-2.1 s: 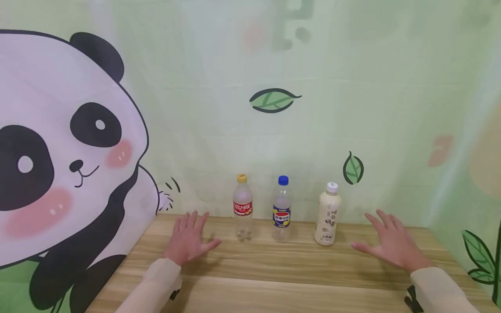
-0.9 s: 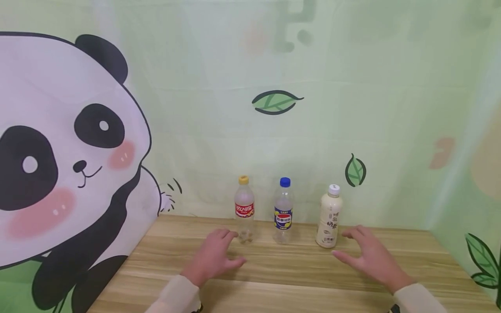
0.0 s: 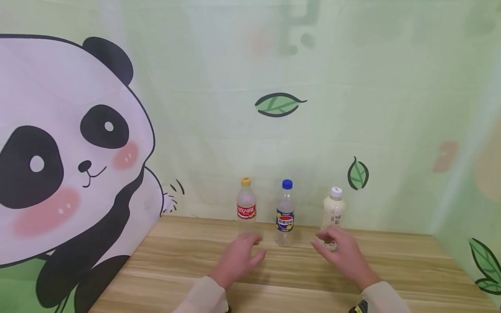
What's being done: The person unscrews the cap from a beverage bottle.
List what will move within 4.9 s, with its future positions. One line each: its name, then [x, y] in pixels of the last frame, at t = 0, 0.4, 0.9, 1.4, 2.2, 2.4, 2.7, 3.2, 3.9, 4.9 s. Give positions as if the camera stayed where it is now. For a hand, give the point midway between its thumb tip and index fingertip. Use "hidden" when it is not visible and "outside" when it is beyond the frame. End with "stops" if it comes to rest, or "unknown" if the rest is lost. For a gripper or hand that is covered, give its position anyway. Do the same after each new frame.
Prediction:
left hand: [260, 237] [268, 231] [272, 224] [276, 218] [281, 210] [281, 210] [283, 211] [284, 207] [286, 208] [288, 213]
right hand: [306, 233] [293, 223] [287, 205] [287, 193] [283, 179] [282, 178] [279, 179] [280, 179] stops

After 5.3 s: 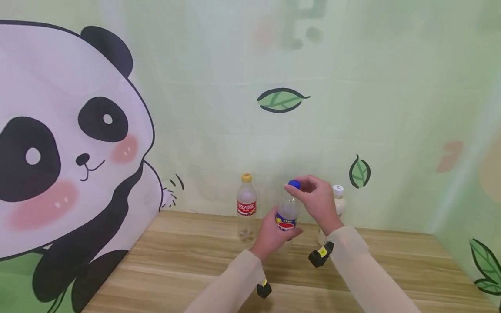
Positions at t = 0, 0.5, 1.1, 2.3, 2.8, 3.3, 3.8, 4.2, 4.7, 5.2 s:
clear Pepsi bottle with blue label: [287, 219] [285, 229] [286, 243] [290, 254] [290, 255] [291, 257] [292, 261] [290, 256] stops
blue bottle cap: [294, 185] [291, 192] [293, 205] [294, 214] stops
left hand: [289, 214] [289, 223] [291, 236] [295, 248] [295, 249] [295, 253] [297, 258] [295, 251] stops
right hand: [283, 182] [280, 190] [281, 202] [283, 211] stops

